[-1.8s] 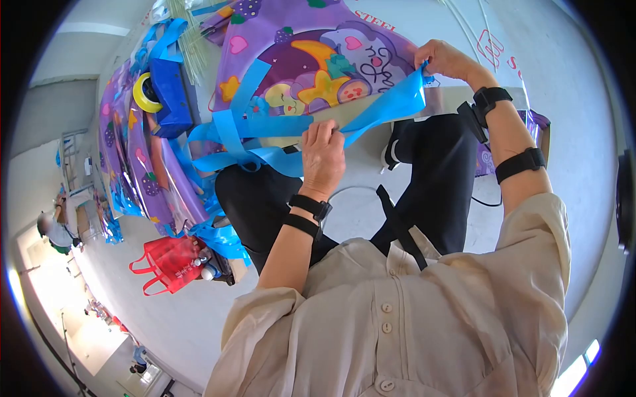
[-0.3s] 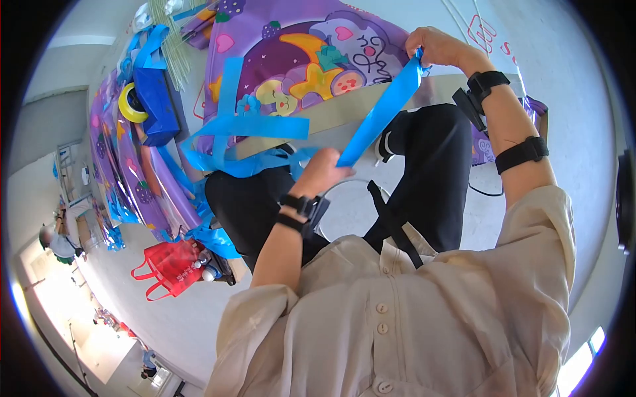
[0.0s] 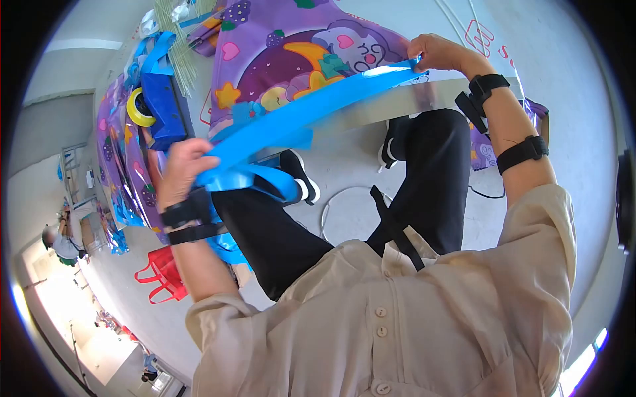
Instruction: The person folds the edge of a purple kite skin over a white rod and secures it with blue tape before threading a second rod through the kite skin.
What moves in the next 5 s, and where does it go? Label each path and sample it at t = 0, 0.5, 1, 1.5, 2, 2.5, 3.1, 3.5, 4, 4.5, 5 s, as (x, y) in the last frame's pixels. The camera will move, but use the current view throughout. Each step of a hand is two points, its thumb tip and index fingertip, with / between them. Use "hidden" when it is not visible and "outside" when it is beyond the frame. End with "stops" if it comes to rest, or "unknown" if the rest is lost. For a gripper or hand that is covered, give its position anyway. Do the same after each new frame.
long blue plastic ribbon: (293, 117) (267, 112) (238, 116) (274, 101) (318, 99) (280, 110) (316, 105) (315, 105) (303, 108) (293, 107) (265, 126)
left hand: (216, 162)/(213, 157) (185, 157)/(178, 152) (124, 193)/(119, 191) (237, 102)/(235, 82) (321, 91)/(314, 85) (374, 73)/(363, 59) (309, 102)/(300, 105) (306, 105)/(295, 104) (297, 105)/(283, 104) (291, 103)/(282, 102) (259, 126)/(244, 125)
right hand: (418, 70)/(415, 62) (412, 61)/(413, 57) (408, 61)/(414, 59) (411, 67)/(412, 63) (412, 63)/(410, 60) (413, 67)/(409, 63) (412, 68)/(407, 61) (417, 63)/(411, 54) (397, 105)/(409, 65) (300, 116)/(293, 109) (288, 152)/(270, 124)

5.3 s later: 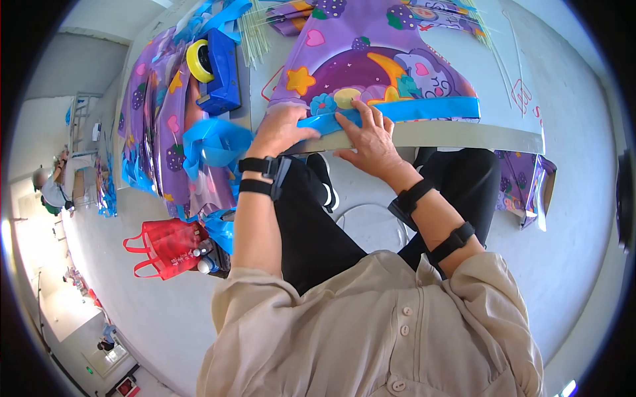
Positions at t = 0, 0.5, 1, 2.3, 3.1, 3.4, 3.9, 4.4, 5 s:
long blue plastic ribbon: (328, 123) (342, 134) (337, 128) (415, 107) (419, 107) (421, 106) (404, 108) (399, 108) (409, 110)
left hand: (315, 126)/(302, 120) (370, 156)/(365, 143) (319, 109)/(326, 102) (330, 113)/(321, 118) (326, 113)/(322, 114) (351, 131)/(338, 105) unknown
right hand: (339, 150)/(338, 117) (338, 130)/(340, 120) (343, 132)/(341, 122) (507, 118)/(505, 115) (336, 155)/(338, 115) (339, 152)/(340, 115) (388, 135)/(413, 99) (410, 124)/(419, 98) (443, 117)/(441, 97)

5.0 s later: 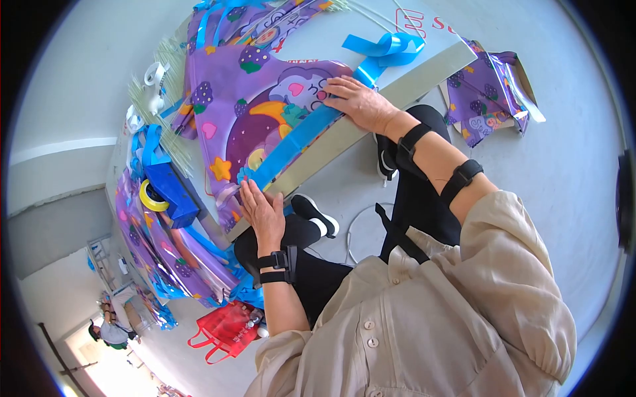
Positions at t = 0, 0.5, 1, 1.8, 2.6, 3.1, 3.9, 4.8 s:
long blue plastic ribbon: (306, 133) (315, 124) (309, 131) (302, 131) (317, 123) (305, 128) (304, 134) (298, 138)
left hand: (280, 194)/(248, 181) (270, 165)/(252, 148) (376, 71)/(360, 49) (253, 156)/(253, 155) (314, 129)/(304, 109) (273, 166)/(259, 148) stops
right hand: (339, 114)/(323, 100) (333, 140)/(328, 100) (340, 130)/(329, 105) (339, 145)/(331, 119) (335, 143)/(323, 113) (337, 141)/(327, 113) (348, 108)/(315, 85) (308, 146)/(294, 113)

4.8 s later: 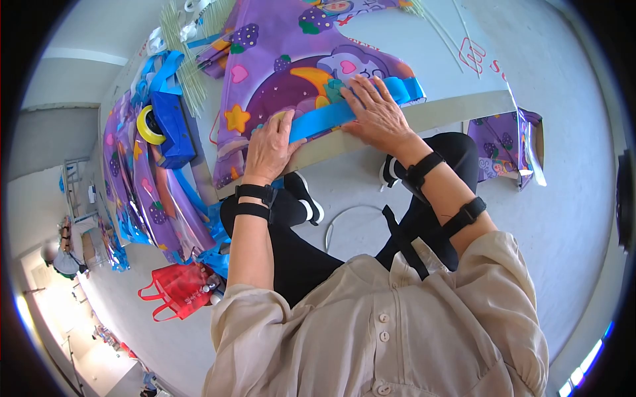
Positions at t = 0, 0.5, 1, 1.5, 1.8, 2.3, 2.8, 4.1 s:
long blue plastic ribbon: (336, 115) (324, 121) (325, 119) (316, 125) (313, 121) hidden hidden (261, 129)
left hand: (301, 139)/(291, 109) (280, 150)/(268, 119) (354, 139)/(332, 104) (271, 158)/(265, 139) (262, 151)/(264, 141) (258, 129)/(253, 129) (267, 133)/(255, 125) (324, 138)/(310, 106)
right hand: (343, 127)/(343, 90) (365, 126)/(358, 90) (370, 127)/(363, 87) (405, 106)/(389, 88) (405, 100)/(387, 86) (389, 71)/(394, 73) (385, 70)/(393, 71) (369, 103)/(380, 72)

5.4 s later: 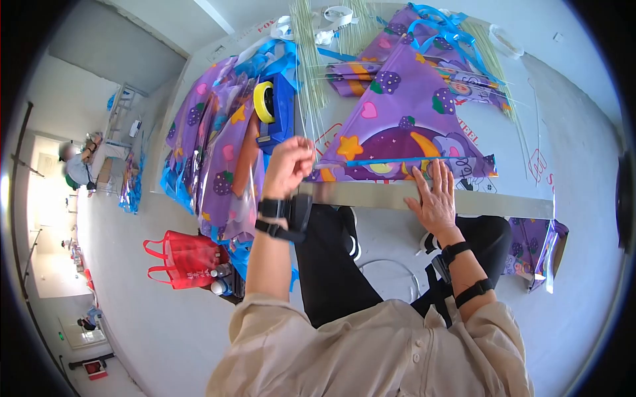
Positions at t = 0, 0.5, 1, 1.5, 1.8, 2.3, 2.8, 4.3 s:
thin white rod: (309, 89) (299, 115) (302, 88) (399, 170) (410, 169) (407, 175) (408, 173) hidden
left hand: (310, 151)/(310, 145) (305, 200)/(308, 196) (300, 167)/(302, 163) (296, 194)/(302, 194) (293, 190)/(296, 190) (291, 182)/(291, 183) (308, 171)/(307, 164) (253, 120)/(249, 128)

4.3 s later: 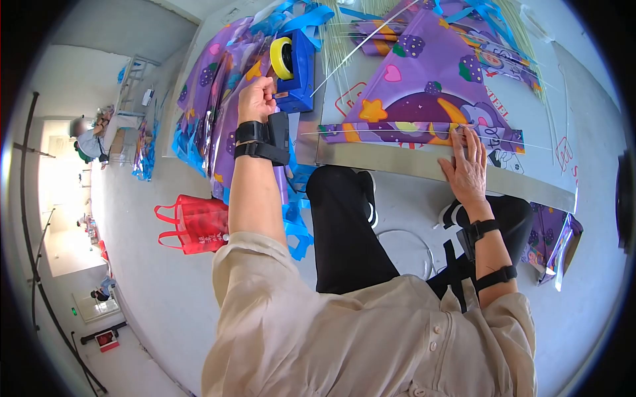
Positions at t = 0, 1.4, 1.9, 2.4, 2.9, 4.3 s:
left hand: (269, 76)/(265, 84) (442, 130)/(442, 130) (442, 133)/(431, 137) (450, 142)/(445, 128) (432, 145)/(433, 124) (436, 123)/(436, 119)

